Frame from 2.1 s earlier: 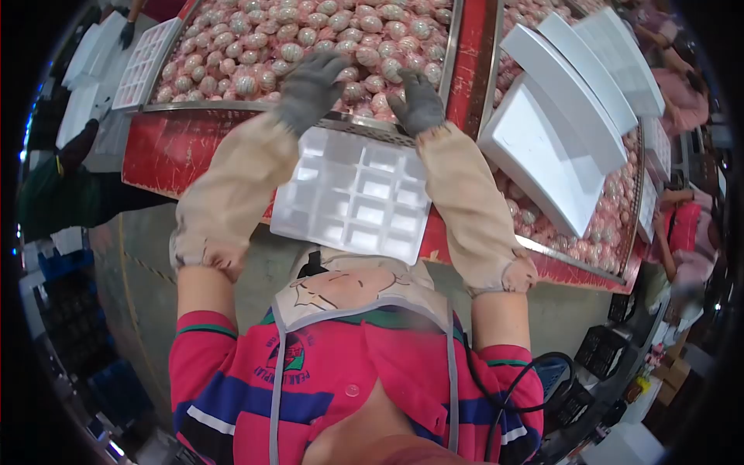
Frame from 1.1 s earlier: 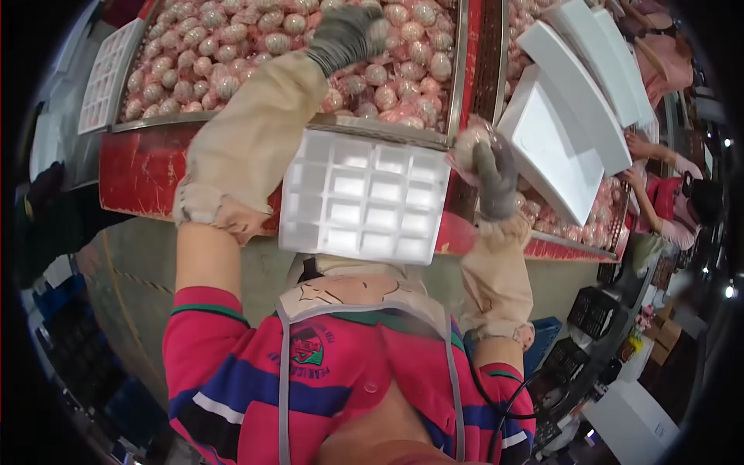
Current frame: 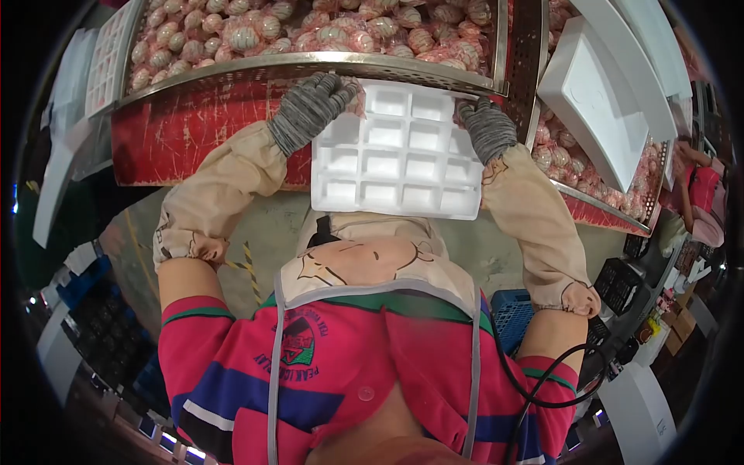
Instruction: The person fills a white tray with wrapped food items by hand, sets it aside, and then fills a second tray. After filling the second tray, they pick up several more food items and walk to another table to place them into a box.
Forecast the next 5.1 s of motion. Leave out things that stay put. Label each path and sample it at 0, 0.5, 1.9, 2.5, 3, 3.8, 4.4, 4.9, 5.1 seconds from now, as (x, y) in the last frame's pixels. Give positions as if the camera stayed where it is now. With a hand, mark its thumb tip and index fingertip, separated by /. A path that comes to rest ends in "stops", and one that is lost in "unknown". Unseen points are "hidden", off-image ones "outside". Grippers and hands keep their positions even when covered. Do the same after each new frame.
round food item in pink wrapper: hidden hidden (441, 112) (420, 104) (420, 105) (428, 107) stops
left hand: (338, 104)/(351, 84) (348, 104)/(348, 95) (349, 48)/(345, 41) (338, 33)/(334, 27) (312, 33)/(313, 27) (384, 101)/(397, 86) (394, 101)/(401, 93) (393, 103)/(397, 97) (394, 104)/(403, 98)
right hand: (471, 119)/(463, 104) (466, 123)/(460, 110) (468, 99)/(466, 103) (430, 114)/(421, 93) (425, 106)/(416, 96) (435, 13)/outside outside (463, 154)/(464, 129) (472, 154)/(463, 129)

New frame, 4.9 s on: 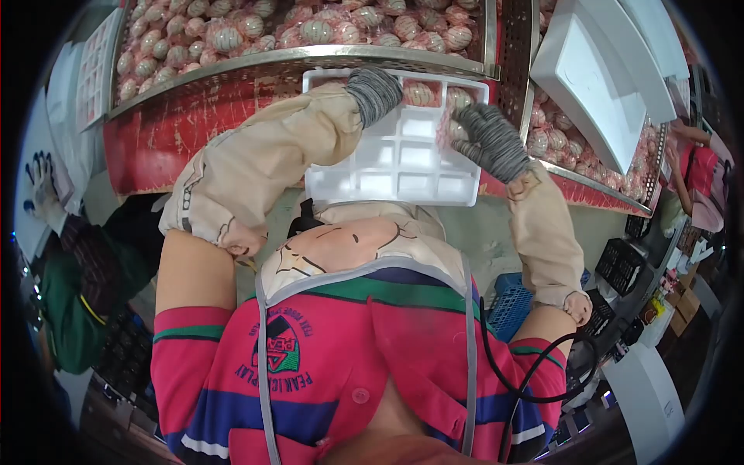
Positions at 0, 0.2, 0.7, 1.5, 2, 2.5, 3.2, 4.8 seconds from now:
left hand: (382, 93)/(386, 86) (382, 94)/(391, 88) (325, 18)/(332, 7) (313, 15)/outside (316, 3)/outside unknown
right hand: (456, 140)/(456, 116) (466, 141)/(455, 116) (461, 135)/(456, 119) (446, 126)/(449, 119) (426, 48)/(418, 38) unknown

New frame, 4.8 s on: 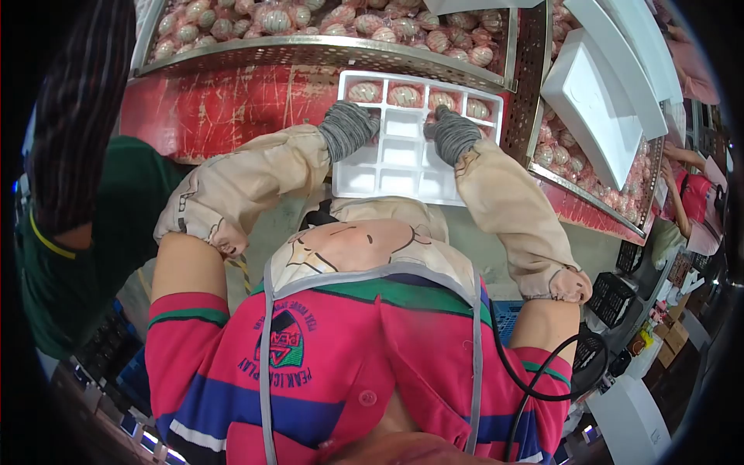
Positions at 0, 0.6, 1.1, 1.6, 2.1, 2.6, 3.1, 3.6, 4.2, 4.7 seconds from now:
round food item in pink wrapper: hidden hidden (408, 71) (393, 123) (396, 123) stops
round food item in pink wrapper: hidden hidden (334, 69) (333, 155) (335, 149) (472, 169) (481, 166) (494, 158) (473, 267) (497, 220)
left hand: (366, 132)/(362, 127) outside (351, 84)/(338, 52) (343, 168)/(331, 139) (343, 162)/(333, 137) (470, 183)/(471, 151) (475, 171)/(485, 154) (476, 155)/(483, 147) (465, 274)/(481, 275) (460, 265)/(468, 260)
right hand: (438, 131)/(434, 126) (411, 5)/outside (412, 84)/(403, 45) (403, 127)/(397, 115) (405, 128)/(398, 118) (482, 182)/(485, 175) (481, 176)/(490, 157) (504, 178)/(513, 167) (473, 264)/(471, 252) (500, 225)/(494, 222)

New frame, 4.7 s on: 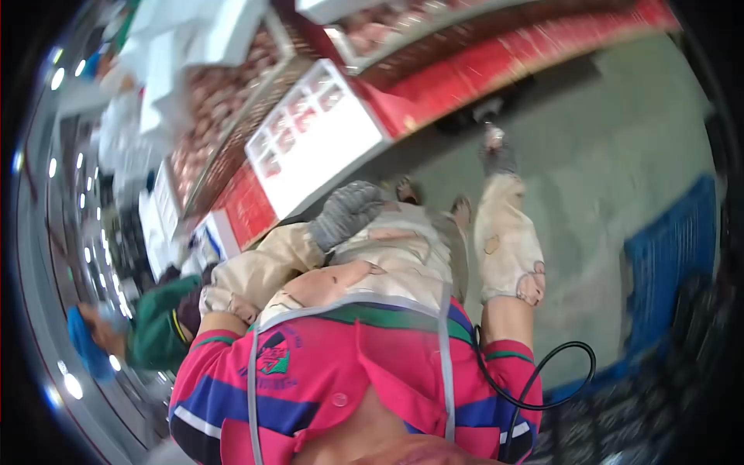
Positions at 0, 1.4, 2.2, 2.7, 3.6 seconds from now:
round food item in pink wrapper: hidden (222, 171) (268, 181) (271, 182) (275, 174)
left hand: (373, 208)/(375, 197) (215, 171)/(220, 165) (260, 190)/(255, 176) (266, 193)/(262, 179) (267, 182)/(270, 174)
right hand: (501, 138)/(494, 141) (260, 169)/(261, 162) (269, 168)/(257, 166) (267, 168)/(256, 165) (271, 82)/(266, 72)

